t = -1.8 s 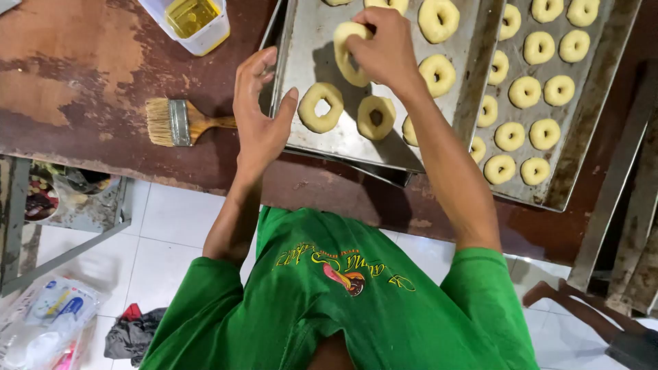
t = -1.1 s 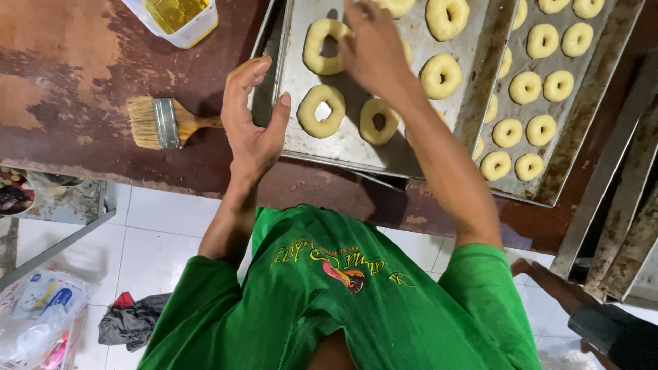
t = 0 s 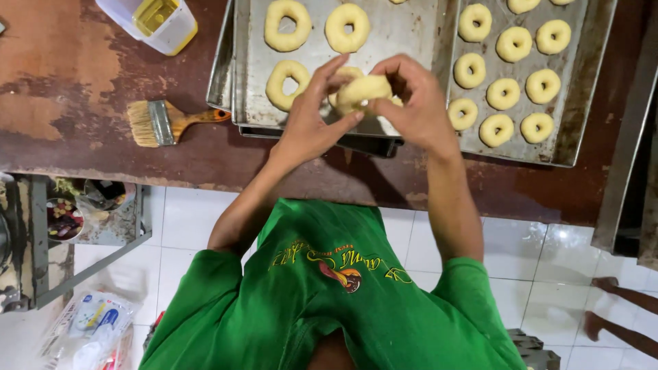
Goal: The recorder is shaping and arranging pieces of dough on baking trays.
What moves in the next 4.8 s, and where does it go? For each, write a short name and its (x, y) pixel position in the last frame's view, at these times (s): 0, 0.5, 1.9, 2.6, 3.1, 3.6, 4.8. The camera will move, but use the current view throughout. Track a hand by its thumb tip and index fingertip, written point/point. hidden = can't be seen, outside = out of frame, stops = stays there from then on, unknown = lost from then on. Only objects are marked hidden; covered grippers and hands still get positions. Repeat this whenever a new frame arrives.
raw dough ring: (363, 94) (382, 138) (366, 135) (371, 136) (369, 128) (406, 81) (381, 42)
raw dough ring: (347, 28) (347, 28) (347, 28) (347, 28) (347, 28) (347, 28) (334, 30)
left hand: (359, 114)/(345, 57) (370, 141)/(384, 104) (355, 134)/(348, 61) (364, 145)/(371, 119) (359, 132)/(373, 74) (359, 120)/(350, 51) (305, 115)/(306, 84)
right hand: (372, 104)/(374, 79) (384, 139)/(387, 116) (389, 130)/(378, 101) (374, 136)/(372, 125) (370, 127)/(369, 115) (407, 78)/(413, 64) (340, 22)/(344, 0)

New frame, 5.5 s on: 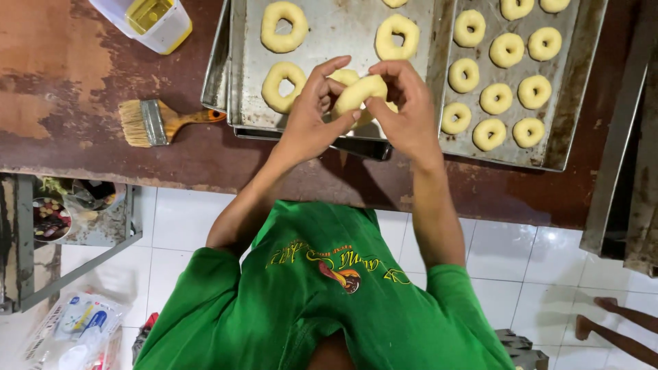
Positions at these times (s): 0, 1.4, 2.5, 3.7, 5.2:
raw dough ring: (360, 96) (349, 104) (335, 49) stops
raw dough ring: (395, 3) (395, 3) (395, 3) hidden (369, 151)
left hand: (356, 116)/(345, 59) (339, 120)/(335, 94) (301, 108)/(293, 74) (304, 108)/(304, 81) (364, 168)/(386, 104)
right hand: (367, 100)/(371, 77) (360, 109)/(361, 91) (337, 36)/(335, 29) unknown

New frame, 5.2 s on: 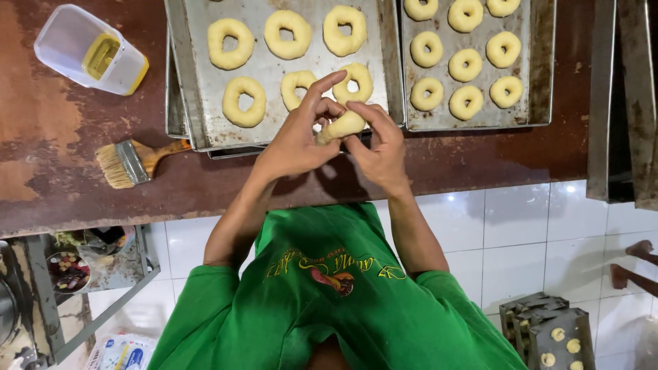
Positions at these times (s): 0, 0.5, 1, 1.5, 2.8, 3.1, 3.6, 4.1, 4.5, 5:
raw dough ring: (342, 126) (351, 110) (337, 126) (327, 119) (328, 117) (333, 121) (333, 124) (327, 121) (325, 75) (337, 14)
left hand: (337, 142)/(342, 73) (342, 133)/(337, 92) (333, 140)/(341, 113) (334, 127)/(334, 104) (332, 128)/(338, 107) (325, 133)/(334, 83) (329, 126)/(337, 105) (326, 130)/(331, 106) (316, 119)/(306, 78) (307, 113)/(301, 79)
right hand: (348, 133)/(350, 103) (349, 123)/(356, 99) (356, 129)/(349, 107) (336, 139)/(344, 91) (336, 132)/(336, 107) (346, 125)/(349, 106) (349, 129)/(346, 109) (342, 127)/(339, 106) (342, 77)/(335, 67) unknown

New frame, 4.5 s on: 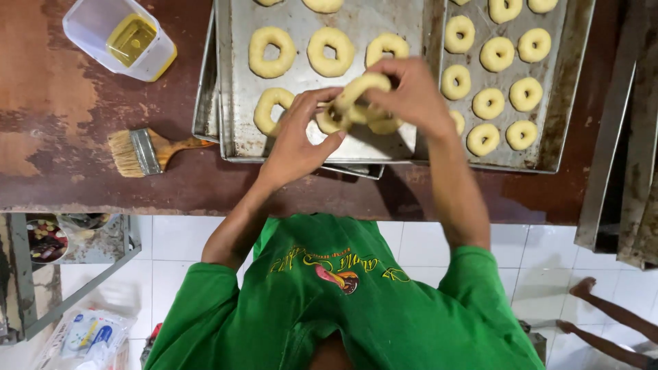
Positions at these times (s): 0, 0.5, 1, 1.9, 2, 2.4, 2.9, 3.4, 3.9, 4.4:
raw dough ring: (363, 96) (389, 39) outside stops
raw dough ring: (323, 4) (323, 4) outside (340, 87) (341, 97) (339, 106) (346, 107) (343, 92) (339, 86) (337, 91)
left hand: (341, 133)/(338, 92) (334, 127)/(333, 93) (336, 128)/(337, 97) (337, 117)/(319, 54) (335, 117)/(320, 63) (338, 110)/(326, 74) (335, 113)/(335, 77) (336, 109)/(331, 80) (328, 93)/(336, 60) (324, 97)/(334, 72)

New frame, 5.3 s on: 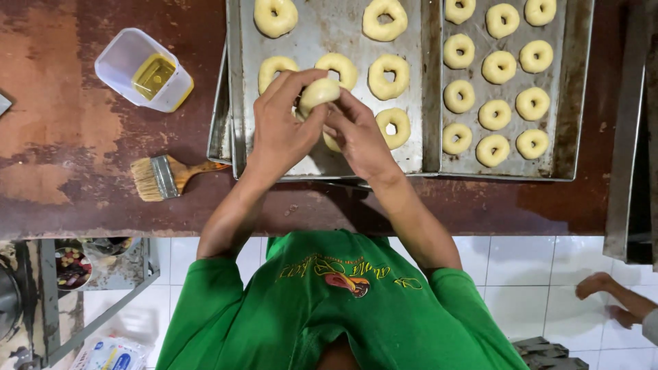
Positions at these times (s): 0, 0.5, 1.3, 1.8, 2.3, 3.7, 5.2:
raw dough ring: (319, 97) (293, 115) (307, 17) (304, 17) (331, 33) stops
raw dough ring: (276, 15) (276, 15) (276, 15) (276, 15) (272, 16) (343, 153) (326, 130)
left hand: (320, 101)/(321, 74) (309, 114)/(314, 85) (244, 127)/(216, 76) (251, 124)/(221, 76) (257, 123)/(234, 83) (341, 151)/(350, 132) (339, 135)/(331, 118)
right hand: (326, 114)/(326, 77) (325, 117)/(322, 91) outside (323, 10)/(335, 8) (283, 17)/(285, 16) (364, 150)/(366, 116) (350, 135)/(346, 110)

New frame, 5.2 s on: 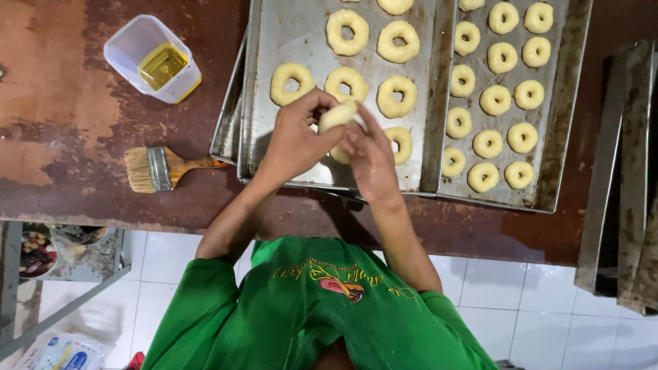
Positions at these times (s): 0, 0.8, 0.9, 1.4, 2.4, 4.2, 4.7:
raw dough ring: (337, 117) (346, 135) (346, 130) (339, 130) (333, 128) (287, 3) (287, 3)
raw dough ring: hidden outside outside hidden hidden outside (333, 66)
left hand: (343, 128)/(337, 110) (331, 150)/(363, 125) (330, 146)/(361, 115) (332, 136)/(334, 115) (325, 137)/(327, 104) (248, 102)/(233, 69) (322, 112)/(290, 60)
right hand: (352, 131)/(350, 106) (353, 134)/(350, 121) (349, 136)/(346, 122) (350, 135)/(350, 111) (342, 137)/(333, 97) outside (335, 76)/(328, 40)

